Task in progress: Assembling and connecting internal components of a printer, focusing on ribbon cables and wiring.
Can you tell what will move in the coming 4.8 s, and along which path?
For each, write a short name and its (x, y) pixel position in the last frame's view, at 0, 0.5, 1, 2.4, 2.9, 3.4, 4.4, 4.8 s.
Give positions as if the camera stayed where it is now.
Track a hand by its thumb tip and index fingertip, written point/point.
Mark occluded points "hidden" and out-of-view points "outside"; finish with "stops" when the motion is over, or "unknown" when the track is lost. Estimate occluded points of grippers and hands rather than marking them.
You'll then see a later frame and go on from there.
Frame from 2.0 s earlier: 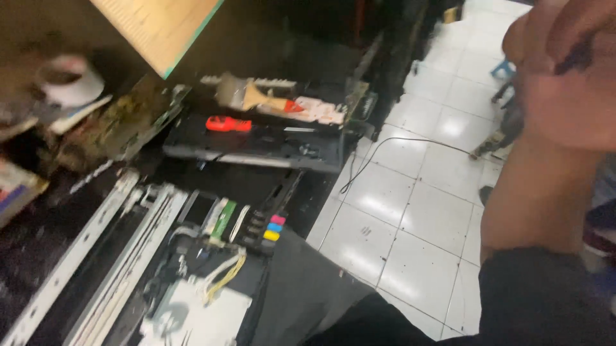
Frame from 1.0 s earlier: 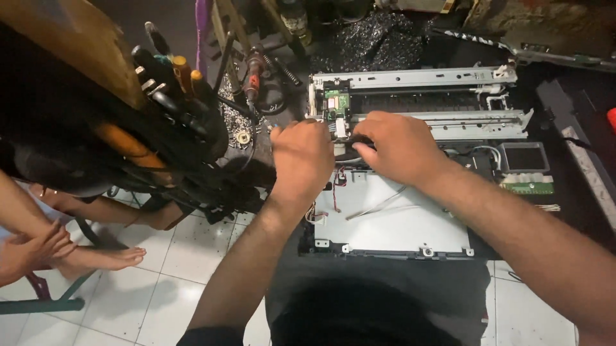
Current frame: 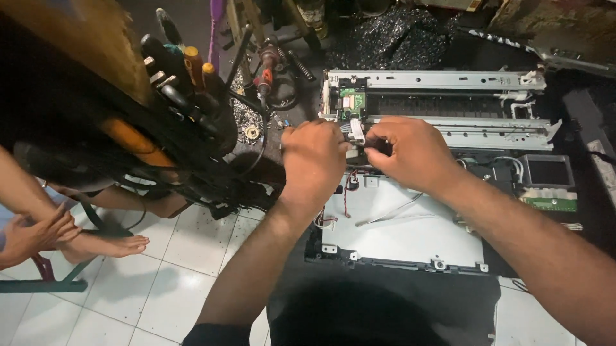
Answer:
left hand: (346, 146)/(338, 153) (338, 146)/(337, 152) (339, 149)/(340, 150) (335, 149)/(338, 157) (335, 144)/(337, 152) stops

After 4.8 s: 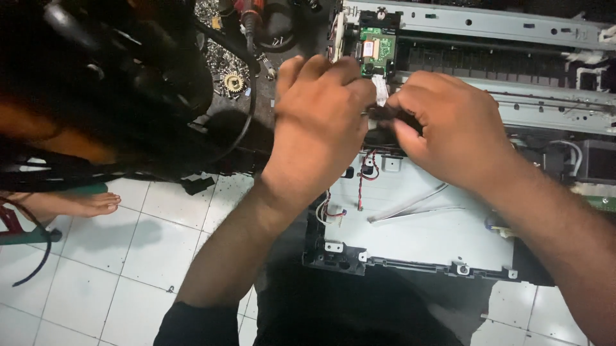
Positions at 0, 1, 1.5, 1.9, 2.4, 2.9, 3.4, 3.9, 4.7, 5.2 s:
metal tweezers: (414, 209) (414, 209) (414, 209) (402, 222) (526, 99) (451, 98) (439, 94) (430, 94) (427, 114) (427, 110)
left hand: (354, 108)/(362, 111) (368, 97)/(358, 119) (369, 117)/(357, 108) (355, 120)/(348, 101) (347, 116)/(352, 121) (351, 110)/(353, 118) (353, 110)/(353, 118) (353, 112)/(354, 118) stops
right hand: (398, 122)/(399, 112) (393, 119)/(422, 120) (435, 168)/(436, 153) (437, 217)/(421, 210) (479, 125)/(471, 112) (422, 108)/(423, 93) (415, 105)/(416, 92) (403, 108)/(404, 97) (401, 121)/(402, 114) (400, 117)/(403, 112)

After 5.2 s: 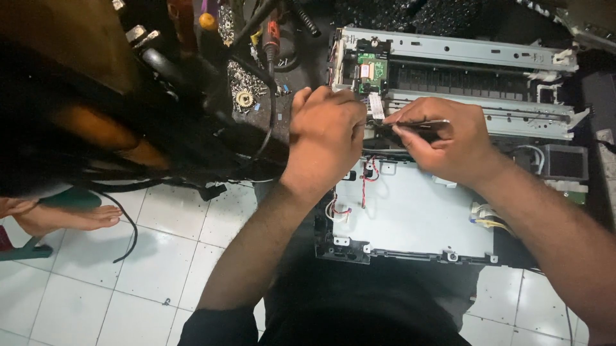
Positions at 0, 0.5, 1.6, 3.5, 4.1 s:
metal tweezers: (417, 123) (420, 126) (428, 118) (448, 237) (448, 237)
white ribbon cable: (375, 107) (376, 108) (380, 107) (391, 110) (391, 110)
opened printer chassis: (454, 153) (454, 153) (454, 153) (474, 160) (450, 151)
left hand: (353, 126)/(358, 134) (355, 127)/(358, 134) (365, 126)/(371, 127) (350, 244)/(321, 177) (361, 252)/(320, 175)
right hand: (395, 129)/(397, 125) (399, 134)/(400, 126) (404, 127)/(411, 121) unknown

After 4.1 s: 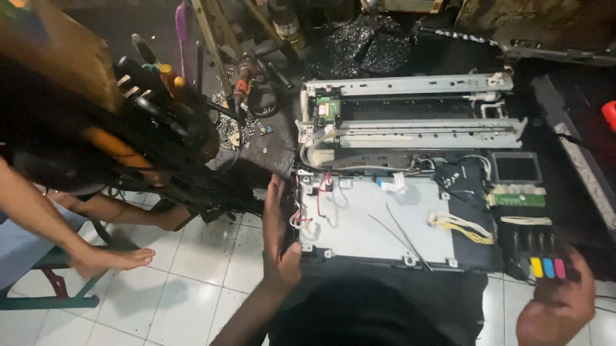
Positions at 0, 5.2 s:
left hand: (297, 238)/(271, 183) (306, 173)/(295, 147)
right hand: (542, 270)/(571, 249) (481, 199)/(474, 161)

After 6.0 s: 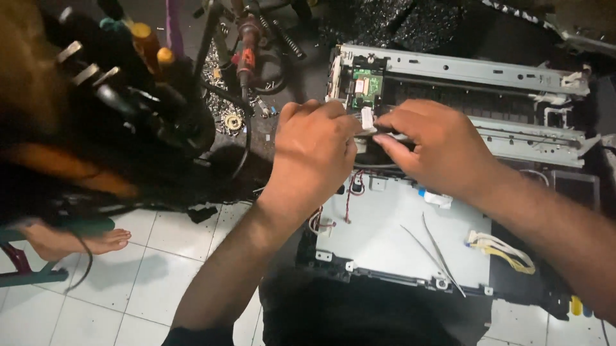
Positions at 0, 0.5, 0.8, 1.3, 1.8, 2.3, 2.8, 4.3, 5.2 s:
left hand: (344, 138)/(354, 140) (345, 140)/(351, 145) (347, 142)/(350, 146) (344, 137)/(346, 145) (348, 133)/(349, 148) (346, 129)/(345, 150) (348, 137)/(349, 150) (351, 142)/(348, 131) (352, 142)/(355, 136)
right hand: (378, 140)/(380, 126) (381, 141)/(378, 138) (379, 143)/(383, 146) (384, 143)/(380, 143) (378, 140)/(383, 144) (376, 145)/(385, 144) (374, 143)/(385, 145) (380, 147)/(383, 137) (387, 143)/(394, 143)

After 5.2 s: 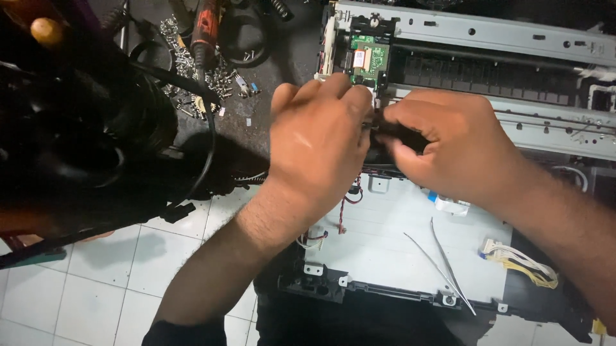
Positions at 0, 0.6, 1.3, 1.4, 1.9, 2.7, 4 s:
left hand: (348, 132)/(352, 126) (356, 126)/(356, 131) (363, 126)/(357, 122) (363, 125)/(357, 124) (358, 129)/(361, 118) (362, 127)/(365, 123) (331, 123)/(330, 126)
right hand: (392, 134)/(401, 136) (396, 134)/(397, 136) (392, 133)/(405, 139) (395, 134)/(408, 141) (396, 134)/(412, 140) (395, 138)/(421, 144) (382, 131)/(393, 135)

